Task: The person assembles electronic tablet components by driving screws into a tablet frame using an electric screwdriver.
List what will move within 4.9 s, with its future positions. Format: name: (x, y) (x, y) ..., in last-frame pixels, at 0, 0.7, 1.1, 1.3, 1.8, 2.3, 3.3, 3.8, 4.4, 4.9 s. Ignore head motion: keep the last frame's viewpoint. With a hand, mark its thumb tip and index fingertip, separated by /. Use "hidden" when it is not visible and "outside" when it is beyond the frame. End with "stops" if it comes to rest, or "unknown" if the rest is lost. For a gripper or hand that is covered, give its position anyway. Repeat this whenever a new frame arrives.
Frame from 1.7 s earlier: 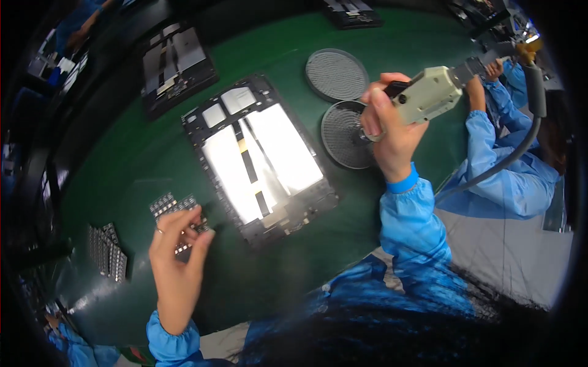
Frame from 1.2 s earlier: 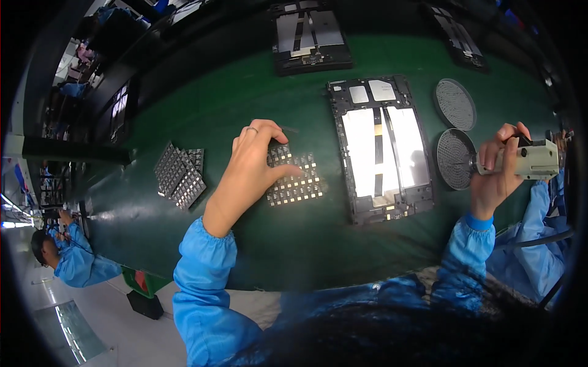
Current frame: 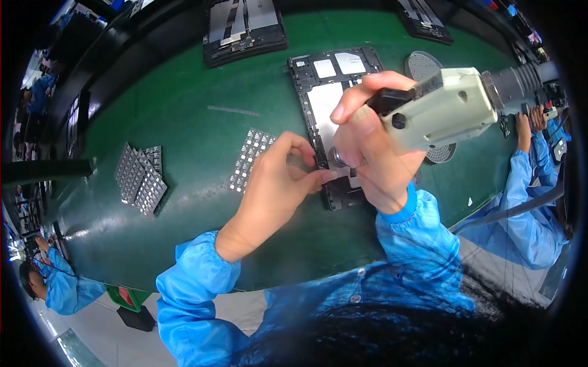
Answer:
pale green electric screwdriver: (436, 110) (438, 108) (418, 114) (414, 112) (407, 112) (357, 113) (502, 130) (501, 124) (499, 124) (509, 126)
left hand: (324, 172)/(308, 157) (326, 176)/(315, 164) (327, 172)/(309, 156) (327, 172)/(308, 154) (327, 172)/(309, 151) (320, 170)/(302, 145) (309, 176)/(289, 140) (312, 173)/(294, 138) (311, 174)/(293, 140) (316, 168)/(299, 141)
right hand: (358, 110)/(368, 66) (391, 108)/(391, 59) (339, 115)/(354, 69) (335, 116)/(347, 70) (307, 133)/(329, 85) (297, 140)/(313, 82) (473, 113)/(482, 97) (472, 107)/(482, 95) (466, 114)/(473, 95) (488, 109)/(494, 89)

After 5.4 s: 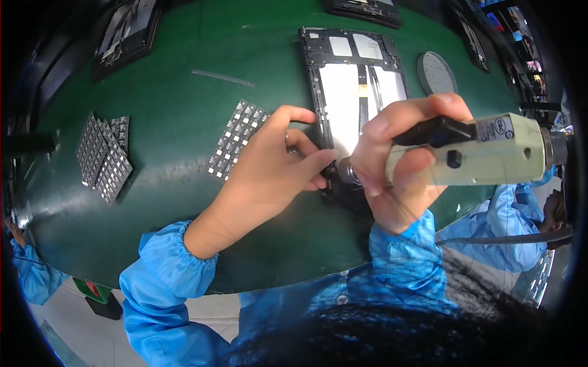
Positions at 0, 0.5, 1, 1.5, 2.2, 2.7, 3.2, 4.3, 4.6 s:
pale green electric screwdriver: (478, 151) (463, 149) (464, 150) (457, 158) (524, 165) (522, 164) (522, 176) (506, 149) (500, 140)
black tablet frame with silver battery: (356, 110) (356, 110) (356, 110) (356, 110) (360, 106) outside outside (143, 10) (143, 10)
black tablet frame with silver battery: (363, 7) (363, 7) (363, 7) (363, 7) (363, 7) (363, 7) (363, 7) (353, 68) (352, 113)
left hand: (332, 154)/(313, 125) (330, 156)/(311, 128) (330, 154)/(312, 124) (326, 156)/(308, 125) (341, 196)/(336, 142) (173, 43)/(174, 10) (145, 24)/(124, 16) (330, 105)/(317, 89) (332, 200)/(311, 156)
right hand: (419, 170)/(432, 67) (418, 167)/(430, 72) (390, 173)/(418, 69) (361, 161)/(415, 84) (519, 158)/(521, 125) (516, 157)/(508, 126) (507, 165)/(505, 156) (480, 126)/(484, 116) (474, 117)/(475, 116)

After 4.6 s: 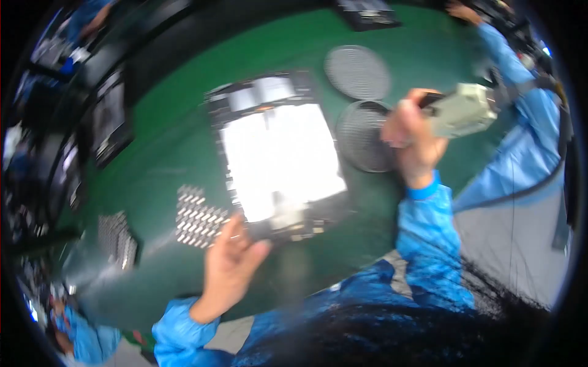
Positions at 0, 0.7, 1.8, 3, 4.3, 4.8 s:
pale green electric screwdriver: (455, 112) (459, 91) (373, 97) (277, 159) (308, 165) (465, 113)
left hand: (264, 246)/(244, 211) (198, 205)/(182, 186) (202, 203)/(200, 194) (262, 220)/(245, 198) (267, 223)/(250, 197) (258, 226)/(234, 184)
right hand: (404, 102)/(409, 98) (426, 81)/(361, 50) (340, 96)/(277, 83) (224, 199)/(230, 160) (223, 205)/(229, 181) (417, 98)/(420, 83)

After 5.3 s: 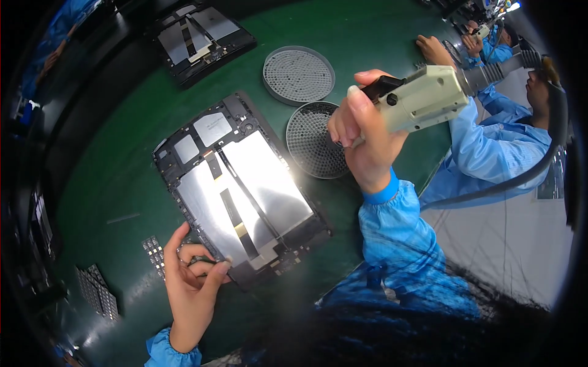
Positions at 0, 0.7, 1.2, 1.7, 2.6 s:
pale green electric screwdriver: (421, 101) (402, 93) (249, 338) (221, 320) (254, 277)
left hand: (222, 267)/(187, 226) (221, 266)/(186, 228) (216, 258)/(203, 231) (218, 258)/(206, 232) (222, 272)/(194, 235)
right hand: (353, 91)/(357, 72) (334, 95)/(339, 91) (233, 334)/(214, 269) (218, 320)/(206, 254) (202, 295)/(208, 258)

